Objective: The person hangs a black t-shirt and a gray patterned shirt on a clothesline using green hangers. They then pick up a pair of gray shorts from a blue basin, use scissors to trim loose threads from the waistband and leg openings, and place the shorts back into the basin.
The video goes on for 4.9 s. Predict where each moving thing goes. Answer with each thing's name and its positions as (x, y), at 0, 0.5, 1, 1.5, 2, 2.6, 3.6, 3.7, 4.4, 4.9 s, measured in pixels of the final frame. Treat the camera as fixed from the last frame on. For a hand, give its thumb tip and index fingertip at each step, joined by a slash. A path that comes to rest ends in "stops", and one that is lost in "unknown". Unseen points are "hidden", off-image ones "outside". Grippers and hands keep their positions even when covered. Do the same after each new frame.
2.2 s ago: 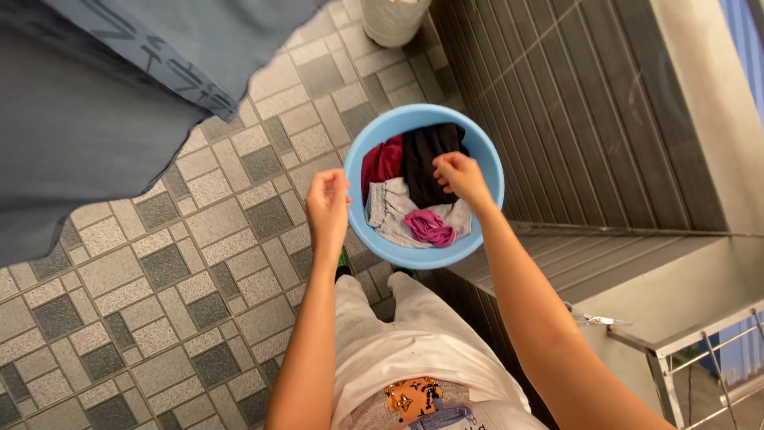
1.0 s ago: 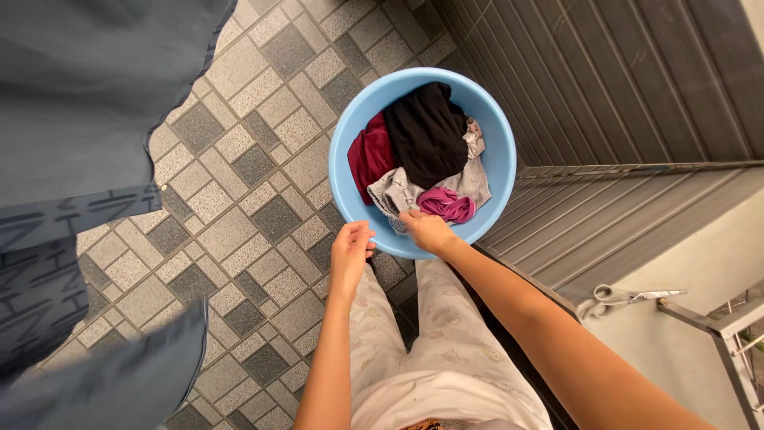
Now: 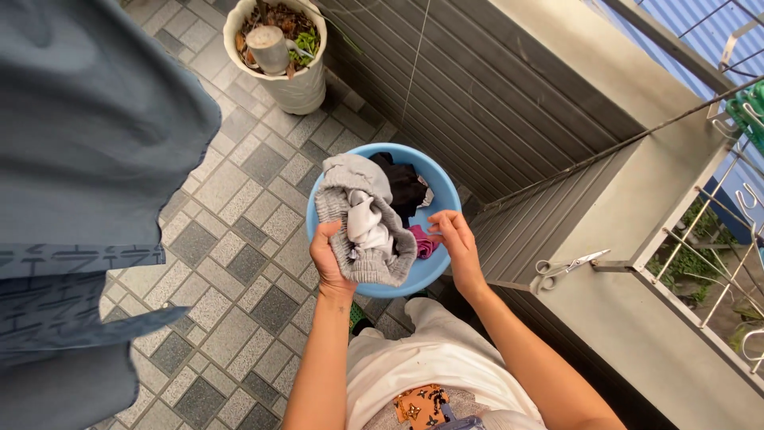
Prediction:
gray shorts: (364, 220) (376, 231) (417, 209) (491, 217) (539, 236) (510, 232) (433, 219) (428, 219) (414, 223) (452, 230)
gray-handled scissors: (569, 266) (569, 266) (569, 266) (569, 266) (569, 266) (571, 253) (490, 239) (476, 239) (464, 285) (474, 273)
left hand: (344, 224)/(349, 197) (336, 191)/(362, 175) (399, 219)/(396, 166) (448, 202)/(435, 160) (493, 213)/(475, 167) (448, 176)/(449, 180) (379, 172)/(389, 175) (374, 174)/(385, 176) (364, 178)/(377, 183) (398, 187)/(405, 194)
right hand: (444, 217)/(430, 223) (421, 205)/(409, 204) (462, 186)/(447, 188) (520, 213)/(507, 208) (543, 257)/(561, 260) (552, 258)/(572, 243) (471, 251)/(446, 235) (474, 253)/(439, 226) (498, 313)/(423, 252) (487, 283)/(431, 228)

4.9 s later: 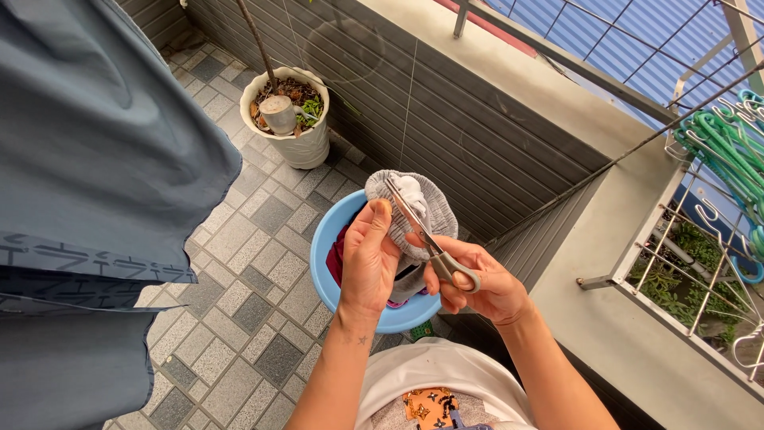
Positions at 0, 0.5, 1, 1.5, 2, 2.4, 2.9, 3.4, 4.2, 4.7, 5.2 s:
gray shorts: (413, 215) (407, 222) (421, 226) (447, 232) (478, 252) (475, 243) (462, 242) (449, 224) (475, 225) (490, 238) (430, 194)
gray-handled scissors: (430, 244) (541, 212) (567, 271) (590, 272) stops
left hand: (381, 203)/(388, 209) (352, 201)/(362, 210) (355, 184)/(362, 198) (426, 201)/(429, 210) (472, 215)/(473, 220) (455, 203)/(462, 220) (432, 231)/(438, 194) (428, 227)/(436, 176) (401, 196)/(383, 191) (440, 225)/(430, 219) (396, 142)/(393, 125)
right hand: (460, 278)/(412, 239) (523, 241)/(533, 219) (554, 299)/(568, 290) (537, 280)/(541, 277) (482, 233)/(485, 229) (692, 234)/(674, 239) (649, 226)/(656, 229) (495, 194)/(493, 195) (532, 174)/(534, 164) (563, 155)/(547, 141) (497, 189)/(506, 178)

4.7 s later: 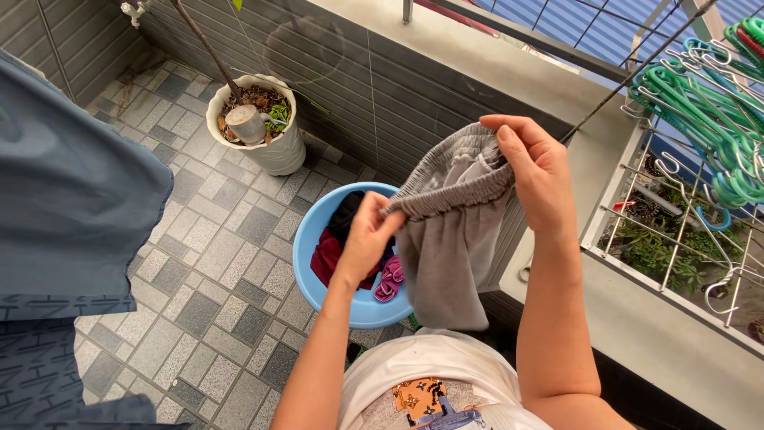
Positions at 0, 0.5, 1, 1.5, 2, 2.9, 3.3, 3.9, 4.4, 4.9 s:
gray shorts: (449, 221) (379, 186) (363, 217) (347, 172) (312, 222) (329, 248) (425, 191) (413, 231) (439, 235) (454, 233)
left hand: (404, 214)/(394, 210) (328, 139)/(323, 122) (287, 140)/(281, 112) (267, 120)/(251, 117) (296, 147)/(287, 141) (286, 232)/(288, 225) (337, 218)/(339, 193) (396, 176)/(400, 168) (436, 189)/(432, 152) (429, 172)/(432, 181)
right hand: (501, 129)/(484, 117) (451, 171)/(459, 158) (441, 143)/(433, 141) (362, 227)/(368, 203) (392, 212)/(386, 217) (409, 185)/(405, 151) (390, 200)/(404, 142) (433, 190)/(427, 147) (450, 195)/(452, 157) (522, 229)/(526, 227)

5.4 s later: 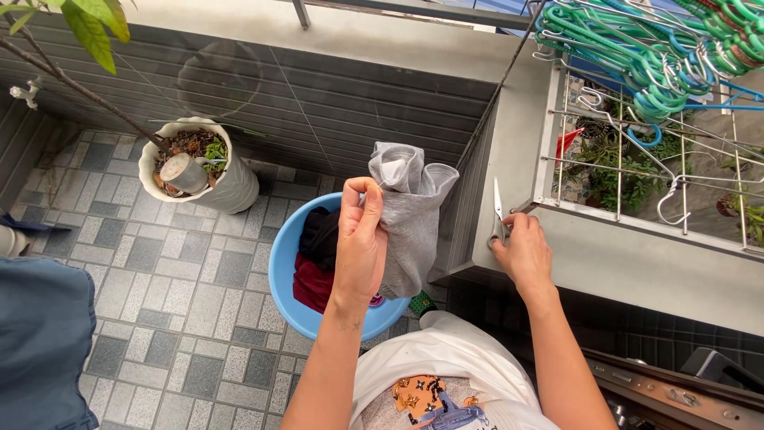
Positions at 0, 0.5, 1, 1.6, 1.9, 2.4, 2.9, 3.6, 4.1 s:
gray shorts: (408, 217) (401, 222) (388, 223) (397, 225) (396, 228) (389, 231) (391, 233) (400, 214) (426, 249)
gray-handled scissors: (499, 219) (486, 220) (399, 258) (384, 242) (437, 208) (426, 220) (489, 200) (507, 218) (511, 234)
left hand: (375, 190)/(378, 197) (359, 195)/(360, 202) (350, 206)/(350, 215) (365, 217)/(364, 227) (355, 217)/(354, 229) (356, 206)/(354, 217) (341, 200)/(344, 203) (341, 190)/(347, 190) (418, 201)/(419, 200)
right hand: (497, 241)/(510, 225) (493, 233)/(496, 210) (478, 284)/(420, 242) (453, 263)/(404, 218) (475, 246)/(445, 188) (446, 256)/(431, 193) (490, 222)/(496, 199) (508, 239)/(518, 224) (425, 209)/(429, 186)

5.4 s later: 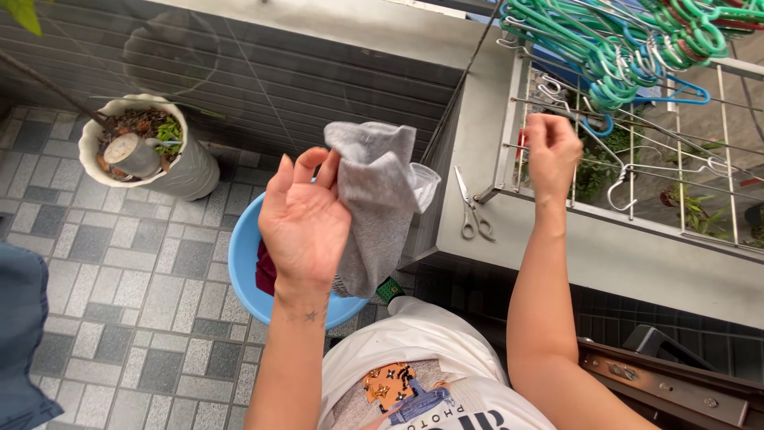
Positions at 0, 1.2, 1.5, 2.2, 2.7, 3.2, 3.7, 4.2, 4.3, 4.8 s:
gray shorts: (375, 203) (324, 168) (295, 217) (291, 227) (292, 229) (294, 241) (310, 242) (308, 252) (314, 246) (325, 241)
left hand: (287, 158)/(323, 149) (269, 232)/(261, 208) (249, 234)/(239, 207) (263, 226)/(226, 186) (208, 213)/(226, 205) (224, 220)/(240, 206) (273, 231)/(278, 211) (300, 218)/(302, 203) (300, 215)/(303, 200) (299, 216)/(301, 182)
right hand: (532, 124)/(528, 120) (412, 110)/(376, 106) (367, 146)/(367, 158) (294, 182)/(287, 191) (325, 156)/(318, 166) (330, 159)/(318, 164) (320, 165)/(321, 172) (302, 196)/(305, 198) (308, 191)/(310, 197) (350, 163)/(347, 165)

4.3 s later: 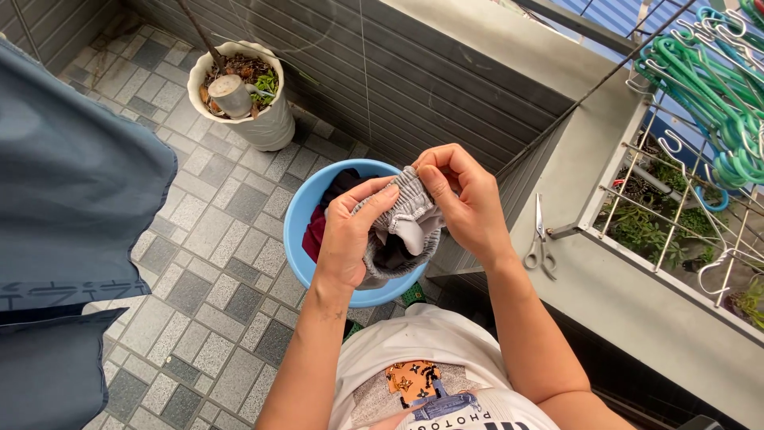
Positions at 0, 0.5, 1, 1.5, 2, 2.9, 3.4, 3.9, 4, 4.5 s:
gray shorts: (403, 222) (413, 221) (412, 208) (413, 218) (410, 225) (382, 200) (387, 208) (393, 220) (395, 220) (412, 215)
gray-handled scissors: (540, 233) (540, 233) (540, 233) (537, 222) (532, 225) (361, 222) (370, 230) (445, 236) (481, 232) (545, 231)
left hand: (400, 189)/(405, 177) (398, 190)/(409, 159) (411, 179)/(411, 155) (414, 185)/(416, 172) (403, 184)/(402, 186) (350, 166)/(358, 173) (358, 174)/(365, 181) (353, 177)/(364, 184) (359, 176)/(370, 183) (403, 178)/(409, 184)
right hand: (420, 169)/(418, 175) (460, 156)/(454, 157) (532, 246)/(540, 240) (536, 253)/(547, 245) (533, 261)/(549, 249) (447, 260)/(396, 236) (444, 243)/(397, 225) (466, 242)/(444, 203) (482, 225)/(476, 191) (524, 257)/(533, 245)

